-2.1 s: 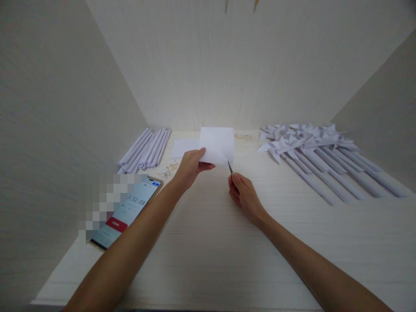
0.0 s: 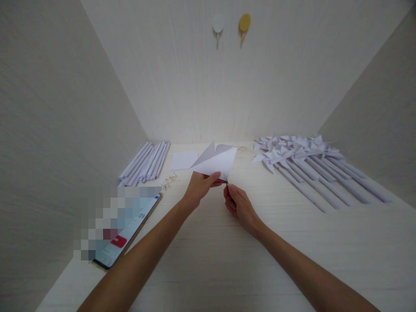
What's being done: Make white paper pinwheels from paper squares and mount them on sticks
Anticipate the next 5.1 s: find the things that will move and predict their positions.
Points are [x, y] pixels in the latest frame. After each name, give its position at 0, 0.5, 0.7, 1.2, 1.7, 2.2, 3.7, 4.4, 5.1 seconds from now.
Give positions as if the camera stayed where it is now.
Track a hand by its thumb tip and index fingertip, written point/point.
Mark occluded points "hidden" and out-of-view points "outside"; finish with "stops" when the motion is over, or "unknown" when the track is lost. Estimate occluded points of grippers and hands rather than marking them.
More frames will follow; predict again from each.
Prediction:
creased white paper square: [215, 161] [215, 162] [216, 162] [216, 162] [216, 162] [220, 165] [223, 168] stops

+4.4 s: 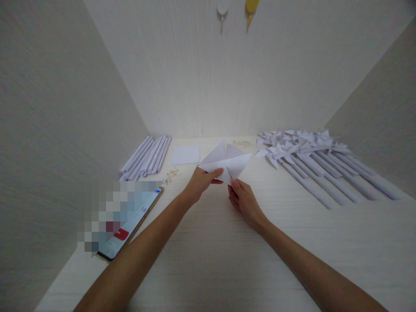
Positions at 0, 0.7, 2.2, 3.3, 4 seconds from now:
creased white paper square: [226, 162] [227, 163] [206, 142] [217, 150] [218, 151]
left hand: [225, 169]/[225, 164] [225, 171]/[225, 165] [211, 159]/[207, 159] [224, 165]/[222, 163] [224, 166]/[223, 163]

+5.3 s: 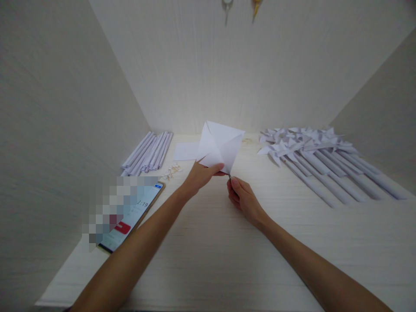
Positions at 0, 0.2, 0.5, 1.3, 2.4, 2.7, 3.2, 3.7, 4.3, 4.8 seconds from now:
creased white paper square: [220, 146] [220, 147] [219, 147] [221, 147] [225, 152] [226, 153] [226, 153] [227, 154] [229, 156] [230, 157]

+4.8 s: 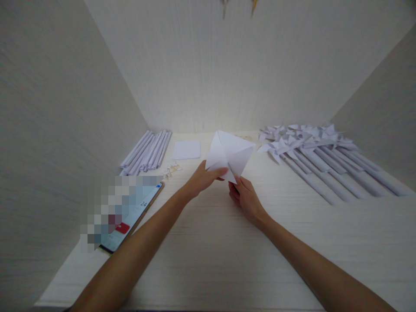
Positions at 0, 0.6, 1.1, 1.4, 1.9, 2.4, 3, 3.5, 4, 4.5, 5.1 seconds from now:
creased white paper square: [229, 155] [229, 155] [206, 151] [219, 171] [220, 168] [214, 166] [210, 163] [213, 162] stops
small dark thread snips: [233, 175] [233, 175] [230, 175] [243, 174] [239, 177] [236, 179] [237, 179] stops
left hand: [229, 170]/[229, 167] [229, 170]/[229, 167] [210, 159]/[209, 157] [221, 175]/[222, 173] [221, 181]/[219, 176] [224, 176]/[220, 175] [219, 172]/[215, 170] [221, 173]/[217, 176] stops
right hand: [231, 173]/[233, 187] [231, 173]/[233, 188] [228, 176]/[228, 187] [231, 175]/[236, 180] [226, 181]/[235, 190] [225, 181]/[232, 191] [224, 186]/[224, 187] [221, 185]/[228, 189] [223, 182]/[228, 186] stops

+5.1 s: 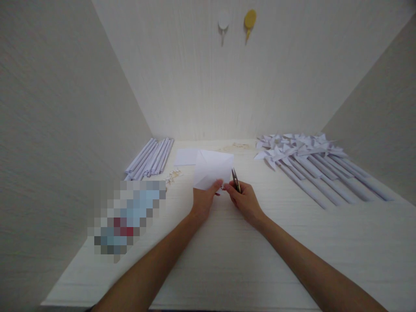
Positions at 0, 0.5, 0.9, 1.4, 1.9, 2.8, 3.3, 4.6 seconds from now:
creased white paper square: [213, 170] [213, 171] [214, 170] [202, 171] [200, 169] [200, 169] [201, 170] [217, 170]
small dark thread snips: [236, 181] [236, 181] [238, 181] [231, 182] [222, 186] [222, 187] [223, 187] [236, 185]
left hand: [222, 180]/[218, 179] [222, 179]/[217, 178] [223, 179]/[219, 177] [214, 176]/[216, 180] [211, 174]/[213, 176] [213, 174]/[213, 178] [213, 174]/[214, 178] [217, 175]/[218, 175]
right hand: [224, 184]/[226, 192] [223, 184]/[227, 192] [225, 184]/[228, 192] [230, 179]/[223, 188] [221, 188]/[223, 199] [220, 189]/[224, 201] [220, 189]/[226, 202] [220, 190]/[229, 195]

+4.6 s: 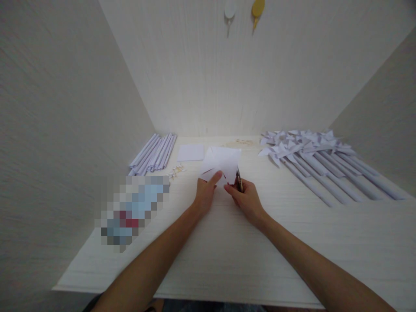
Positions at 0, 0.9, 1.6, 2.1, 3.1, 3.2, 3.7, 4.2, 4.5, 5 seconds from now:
creased white paper square: [220, 166] [216, 165] [207, 163] [217, 169] [221, 172] [221, 172] [220, 171] [219, 170] [202, 162] [204, 163]
small dark thread snips: [239, 181] [240, 180] [237, 181] [240, 180] [241, 179] [241, 179] [241, 179] [239, 178] [229, 184] [223, 186]
left hand: [221, 171]/[221, 171] [222, 173]/[219, 175] [219, 171]/[214, 172] [224, 174]/[218, 178] [228, 178]/[222, 178] [228, 178]/[222, 177] [228, 179]/[224, 175] [225, 175]/[222, 173] [213, 167]/[210, 168] [216, 168]/[214, 169]
right hand: [223, 185]/[232, 191] [224, 184]/[231, 187] [225, 185]/[225, 190] [223, 186]/[226, 188] [224, 184]/[234, 191] [224, 184]/[234, 191] [225, 182]/[234, 192] [227, 181]/[231, 188] [227, 181]/[223, 188] [223, 184]/[223, 196]

